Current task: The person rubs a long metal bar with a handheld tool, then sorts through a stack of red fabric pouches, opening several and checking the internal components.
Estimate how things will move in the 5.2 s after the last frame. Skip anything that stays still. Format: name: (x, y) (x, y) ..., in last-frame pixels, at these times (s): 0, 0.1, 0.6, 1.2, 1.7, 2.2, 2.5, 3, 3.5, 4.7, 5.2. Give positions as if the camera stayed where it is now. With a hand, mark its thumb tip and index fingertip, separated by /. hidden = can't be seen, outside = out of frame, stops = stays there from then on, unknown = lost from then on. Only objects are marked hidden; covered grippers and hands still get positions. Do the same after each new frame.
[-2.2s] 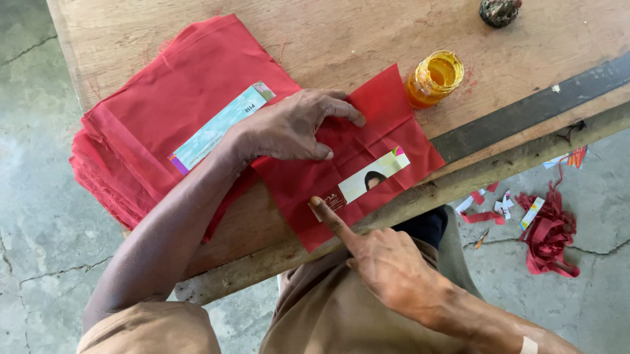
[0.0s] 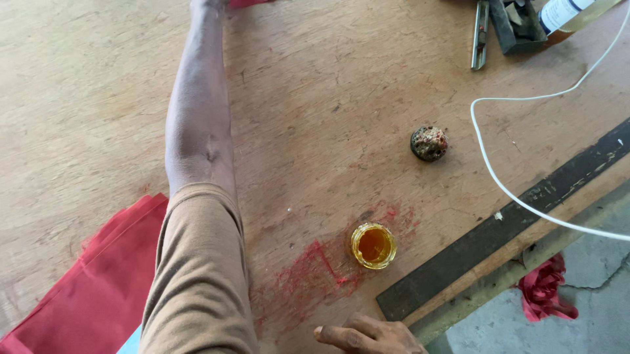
red fabric pouch with light blue strip: (103, 290) (103, 290) (103, 290) (140, 311) (138, 323) (127, 343) (146, 304) (197, 254) (214, 231) (212, 247) (223, 340)
stack of red fabric pouches: (103, 300) (103, 300) (103, 300) (103, 300) (103, 300) (103, 300) (149, 321) (195, 271) (209, 258) (190, 270) (190, 270)
small jar of amber glue: (372, 246) (372, 246) (372, 246) (372, 246) (372, 246) (372, 246) (372, 246) (372, 246) (389, 238) (377, 248) (377, 248)
right hand: (340, 347)/(323, 328) (343, 349)/(325, 330) outside/(325, 349) outside outside outside outside (355, 284)/(430, 245) (374, 261)/(433, 207) (377, 258)/(433, 201) (317, 248)/(324, 217)

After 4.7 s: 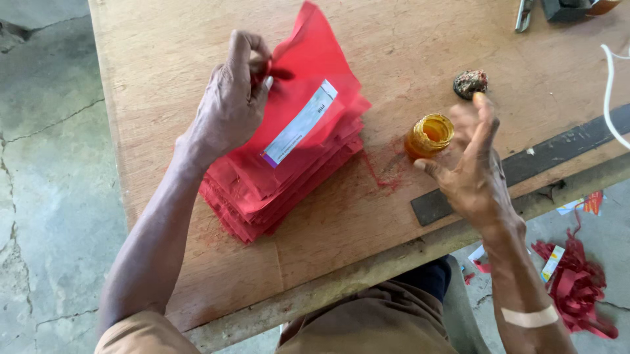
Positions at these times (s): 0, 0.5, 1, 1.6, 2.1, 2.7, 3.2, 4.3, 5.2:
red fabric pouch with light blue strip: (295, 103) (319, 111) (361, 222) (336, 220) (332, 225) (341, 221) (338, 220) (339, 216) (335, 215)
left hand: (265, 75)/(261, 54) (271, 94)/(267, 64) (297, 176)/(270, 111) (320, 214)/(338, 190) (316, 226)/(341, 203) (316, 228)/(343, 201) (314, 229)/(343, 201) (313, 227)/(340, 199) (313, 224)/(341, 196)
right hand: (418, 161)/(476, 95) (366, 148)/(376, 123) (383, 168)/(428, 109) (403, 193)/(447, 108) (423, 192)/(419, 152) (452, 190)/(472, 163) (384, 301)/(400, 217) (334, 332)/(320, 264) (367, 265)/(358, 222)

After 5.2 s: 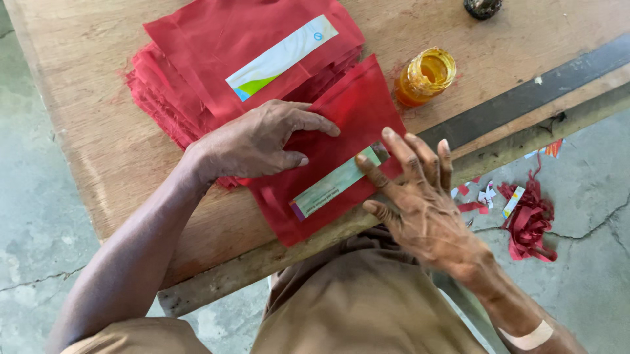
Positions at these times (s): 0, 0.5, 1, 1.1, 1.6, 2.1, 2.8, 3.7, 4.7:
right hand: (365, 206)/(357, 160) (353, 218)/(363, 174) (427, 119)/(427, 74) (431, 118)/(425, 75) (472, 134)/(514, 77) (368, 226)/(373, 138) (329, 263)/(303, 179) (325, 278)/(315, 216) (338, 277)/(319, 237)

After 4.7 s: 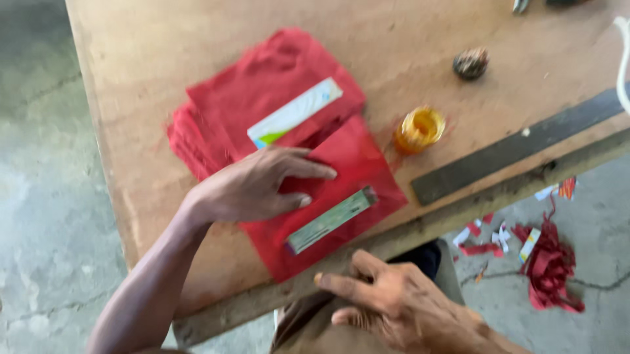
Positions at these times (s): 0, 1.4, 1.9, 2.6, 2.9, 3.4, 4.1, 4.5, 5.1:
red fabric pouch with light blue strip: (325, 197) outside outside hidden hidden hidden hidden hidden hidden
red fabric pouch with white and green strip: (276, 96) (276, 96) (276, 96) (275, 110) (279, 108) (279, 104) (321, 89) (277, 91) (336, 199)
left hand: (302, 208)/(333, 172) outside unknown

